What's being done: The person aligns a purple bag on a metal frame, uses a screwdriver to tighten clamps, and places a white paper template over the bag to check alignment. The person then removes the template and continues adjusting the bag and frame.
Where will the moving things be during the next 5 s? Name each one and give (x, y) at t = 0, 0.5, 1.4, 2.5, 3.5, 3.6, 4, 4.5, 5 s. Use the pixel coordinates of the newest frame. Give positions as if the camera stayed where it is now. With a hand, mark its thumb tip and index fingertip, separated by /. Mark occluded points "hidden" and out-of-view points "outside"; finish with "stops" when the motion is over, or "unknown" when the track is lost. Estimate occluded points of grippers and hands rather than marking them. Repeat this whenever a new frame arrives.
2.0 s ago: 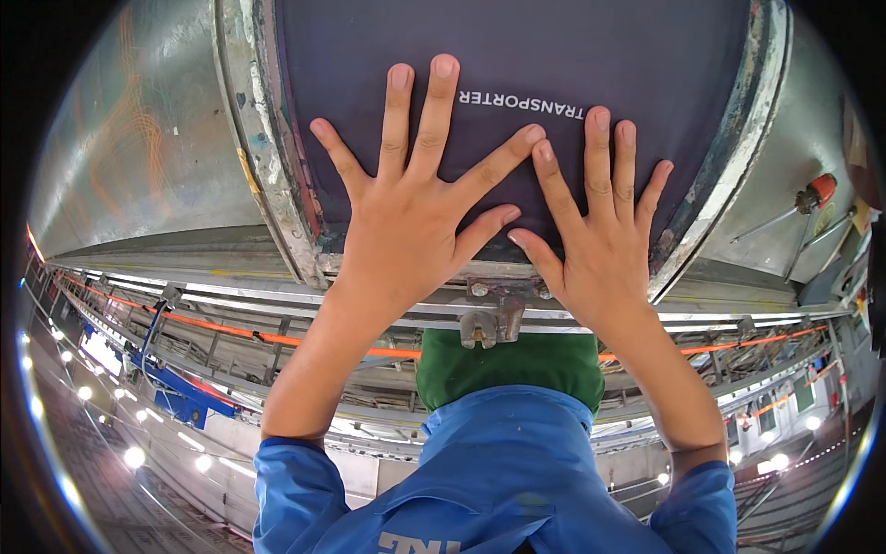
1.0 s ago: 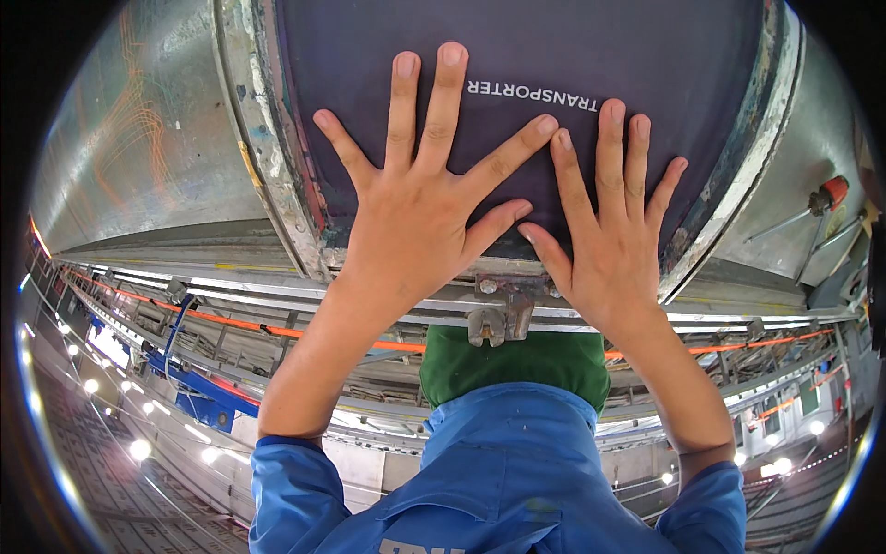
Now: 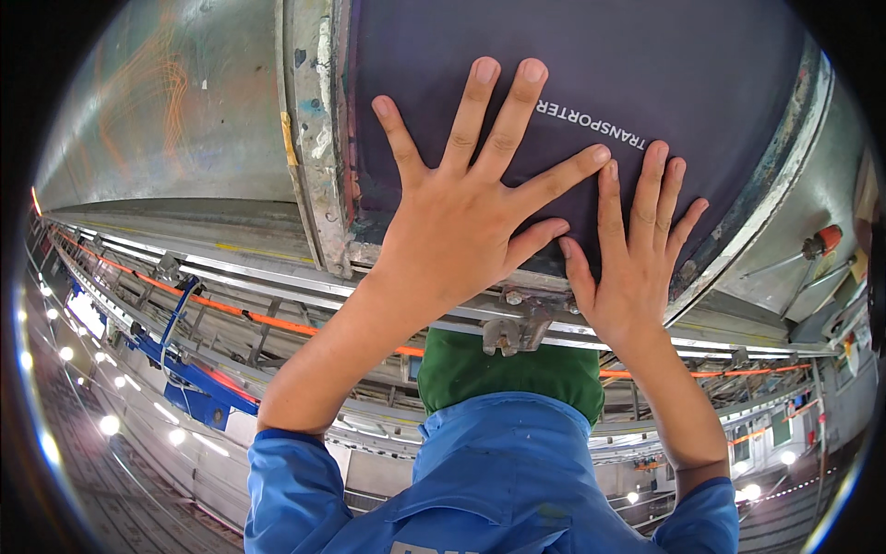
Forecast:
metal printing frame with purple screen: (592, 69) (584, 69) (578, 75) (589, 52) (824, 273) (826, 234) (602, 38) (584, 68) (568, 77)
right hand: (568, 238)/(606, 160) (565, 240)/(600, 162) (564, 241)/(613, 160) (738, 200)/(783, 190) (796, 389)/(813, 394) (805, 361)/(823, 365) (753, 199)/(797, 187) (732, 193)/(782, 185) (729, 186)/(773, 176)

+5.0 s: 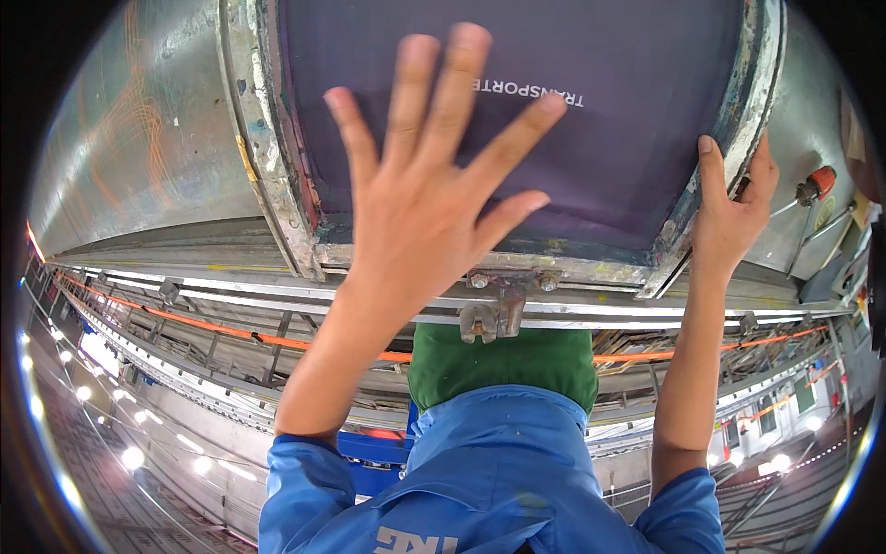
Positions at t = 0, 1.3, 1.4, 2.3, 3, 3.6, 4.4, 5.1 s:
metal printing frame with purple screen: (515, 55) (526, 59) (526, 59) (532, 56) (530, 41) outside outside (541, 120)
red-handled screwdriver: (804, 195) (804, 195) (804, 195) (804, 195) (804, 195) (804, 195) (464, 348) (372, 295)
left hand: (525, 190)/(536, 99) (544, 202)/(560, 113) (544, 202)/(559, 113) unknown
right hand: (701, 136)/(749, 120) (731, 62)/(769, 69) (730, 61)/(769, 71) (732, 65)/(778, 71) (724, 69)/(760, 62) (818, 214)/(812, 155) (452, 379)/(471, 351) (384, 337)/(390, 303)

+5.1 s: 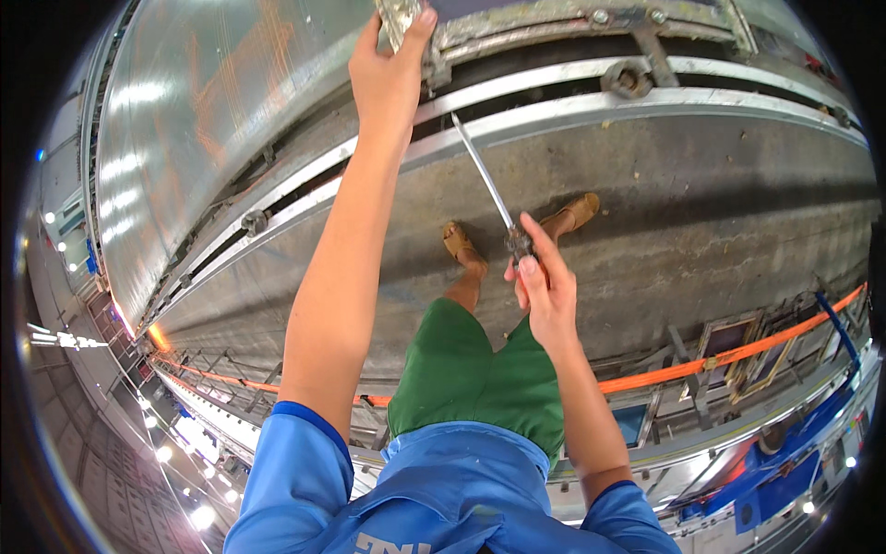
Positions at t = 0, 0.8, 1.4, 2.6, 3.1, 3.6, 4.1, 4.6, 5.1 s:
metal printing frame with purple screen: (581, 7) hidden hidden (457, 49) (445, 48) (437, 44) (446, 49) stops
red-handled screwdriver: (501, 208) (481, 200) (467, 205) (536, 244) (544, 279) (507, 239) (489, 211) (486, 211) (480, 211)
left hand: (440, 24)/(378, 11) outside outside/(437, 5) (468, 75)/outside (441, 96)/outside (440, 57)/outside (441, 55)/outside (435, 23)/(444, 3) (433, 14)/(426, 6)
right hand: (525, 259)/(524, 218) (502, 240)/(499, 201) (496, 236)/(464, 205) (556, 274)/(547, 242) (561, 306)/(550, 278) (523, 278)/(519, 239) (512, 246)/(503, 211) (510, 244)/(493, 209) (509, 234)/(473, 209)

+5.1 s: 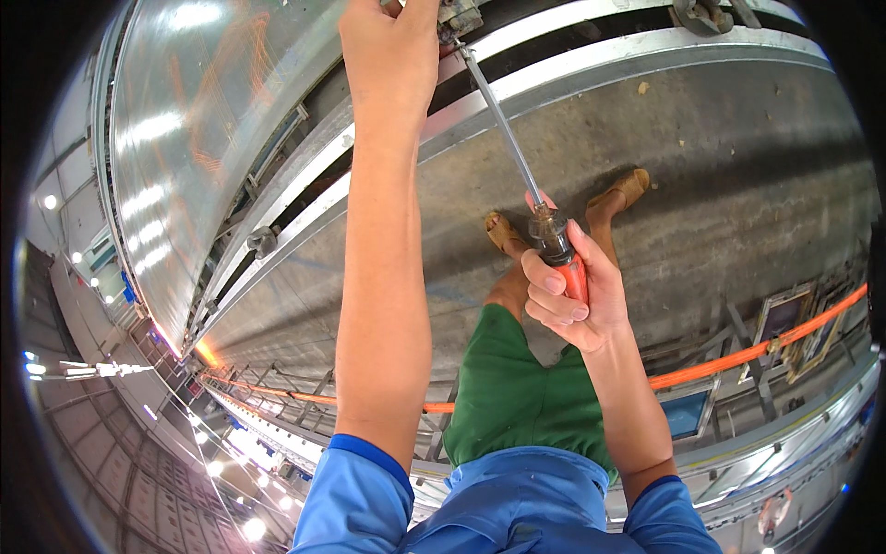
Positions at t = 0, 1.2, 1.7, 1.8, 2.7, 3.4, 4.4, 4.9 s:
metal printing frame with purple screen: (460, 14) outside hidden hidden outside outside hidden outside
red-handled screwdriver: (534, 194) (809, 298) hidden hidden hidden hidden hidden hidden
left hand: outside (424, 79)/(354, 37) (325, 7)/(310, 23) outside outside outside outside outside
right hand: (575, 220)/(526, 192) (811, 333)/(782, 307) unknown

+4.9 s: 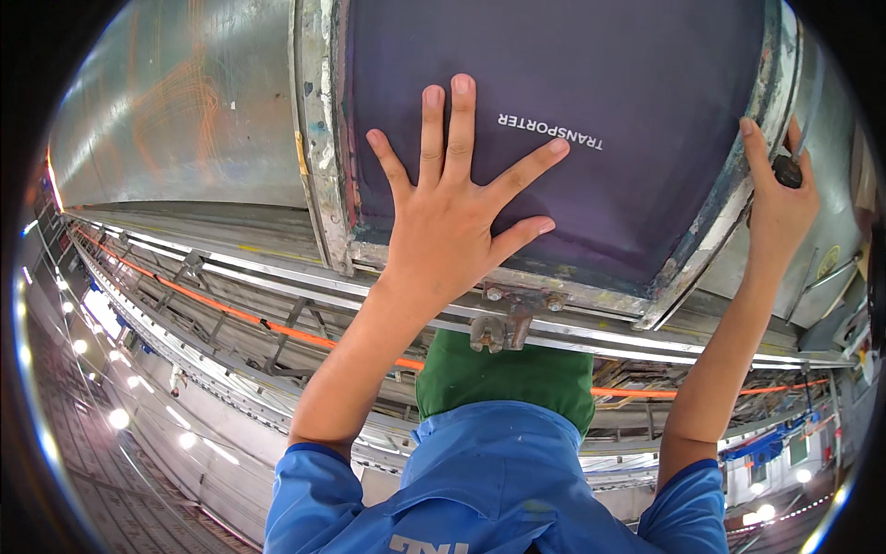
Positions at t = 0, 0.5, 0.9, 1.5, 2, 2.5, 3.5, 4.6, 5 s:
metal printing frame with purple screen: (554, 76) (556, 75) (593, 9) (597, 10) outside outside (164, 105) stops
red-handled screwdriver: (793, 159) (792, 165) (789, 159) (808, 205) (817, 234) stops
left hand: (545, 226)/(554, 149) (547, 224)/(556, 148) (484, 210)/(479, 152) (380, 230)/(333, 202) (358, 145)/(307, 112) (265, 149)/(233, 118) (317, 255)/(299, 253) (360, 326)/(365, 318) (219, 524)/(219, 534)
right hand: (745, 119)/(778, 121) (743, 123)/(774, 128) (771, 144)/(784, 137) (788, 195)/(808, 199) (662, 166)/(709, 151) (643, 129)/(701, 105) unknown

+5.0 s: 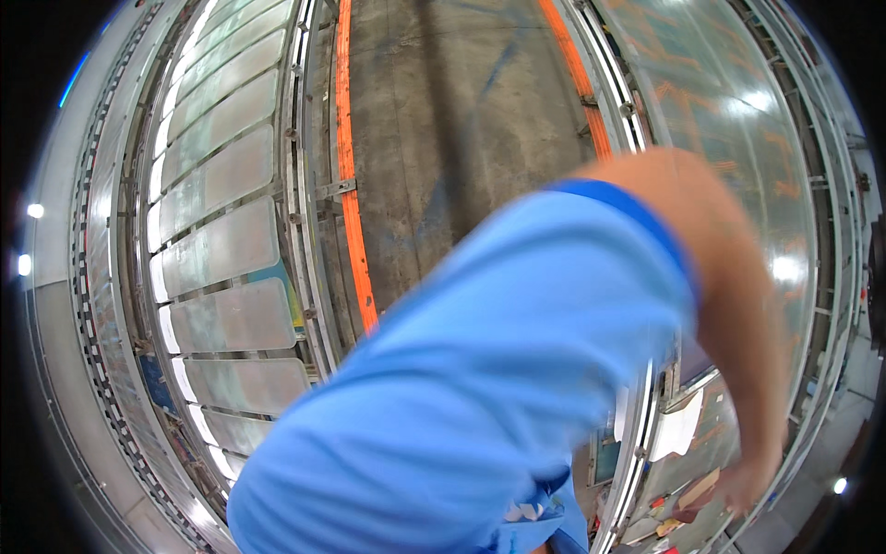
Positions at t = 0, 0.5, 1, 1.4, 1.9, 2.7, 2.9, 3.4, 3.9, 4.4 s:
white paper template: (678, 427) (678, 427) (678, 427) (678, 427) (698, 441) (733, 506) (744, 481) (763, 496) (732, 463) (780, 437)
left hand: (708, 455)/(715, 457) outside (696, 493)/(700, 493) (645, 403)/(647, 392) (665, 395)/(653, 394) (680, 490)/(680, 488) (683, 506)/(690, 503) (695, 469)/(701, 469) (709, 449)/(718, 432) (782, 390)/(789, 373)
right hand: (548, 403)/(551, 400) (538, 439)/(539, 435) (599, 466)/(603, 460) (643, 445)/(641, 444) (662, 441)/(647, 441) (695, 503)/(711, 493) (686, 523)/(693, 517) (725, 528)/(731, 522) (659, 483)/(655, 477) (756, 442)/(756, 445)

